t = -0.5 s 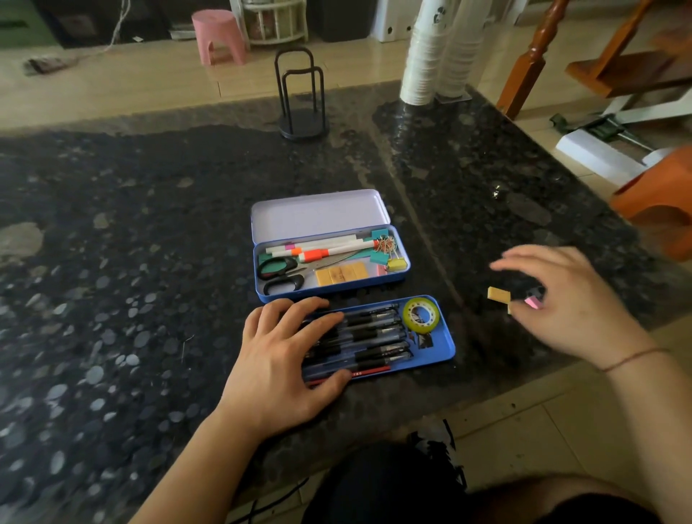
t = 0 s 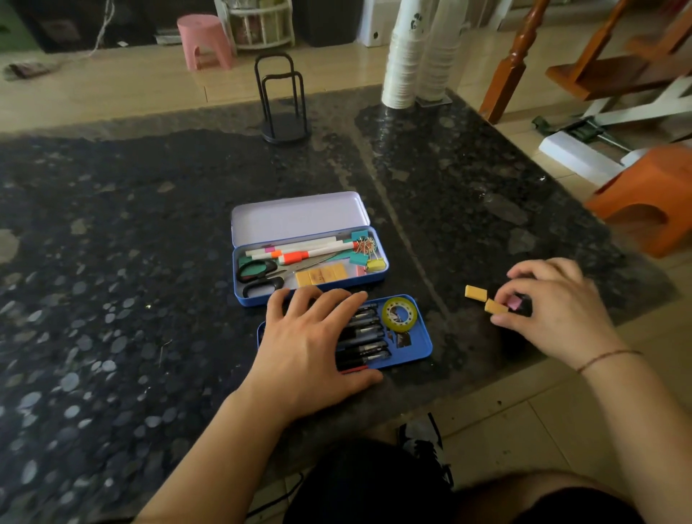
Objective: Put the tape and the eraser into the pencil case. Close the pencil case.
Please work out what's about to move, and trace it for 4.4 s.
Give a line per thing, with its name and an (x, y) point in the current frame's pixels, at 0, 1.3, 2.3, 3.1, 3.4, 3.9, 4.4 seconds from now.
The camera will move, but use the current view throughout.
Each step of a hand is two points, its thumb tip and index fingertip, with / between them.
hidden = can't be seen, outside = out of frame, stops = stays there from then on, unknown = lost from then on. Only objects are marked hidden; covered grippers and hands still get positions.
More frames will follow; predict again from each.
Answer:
yellow eraser: (476, 293) (400, 338) (401, 337) (401, 337) (401, 337) (401, 337) (363, 264)
yellow eraser: (495, 308) (427, 332) (419, 341) (419, 341) (419, 341) (419, 341) (380, 267)
pink eraser: (514, 303) (514, 303) (507, 308) (403, 353) (404, 352) (404, 352) (365, 275)
blue tray of pens: (348, 338) (348, 338) (348, 338) (348, 338) (348, 338) (343, 341) (307, 263)
left hand: (382, 373)/(364, 291) (404, 344)/(387, 329) (412, 341)/(394, 331) (389, 358)/(382, 324) (380, 378)/(370, 305) (297, 400)/(280, 312) (264, 311)/(240, 236)
right hand: (493, 322)/(497, 307) (428, 316)/(414, 316) (501, 320)/(498, 298) (402, 343)/(392, 343) (412, 337)/(402, 297) (407, 369)/(403, 278) (369, 287)/(370, 218)

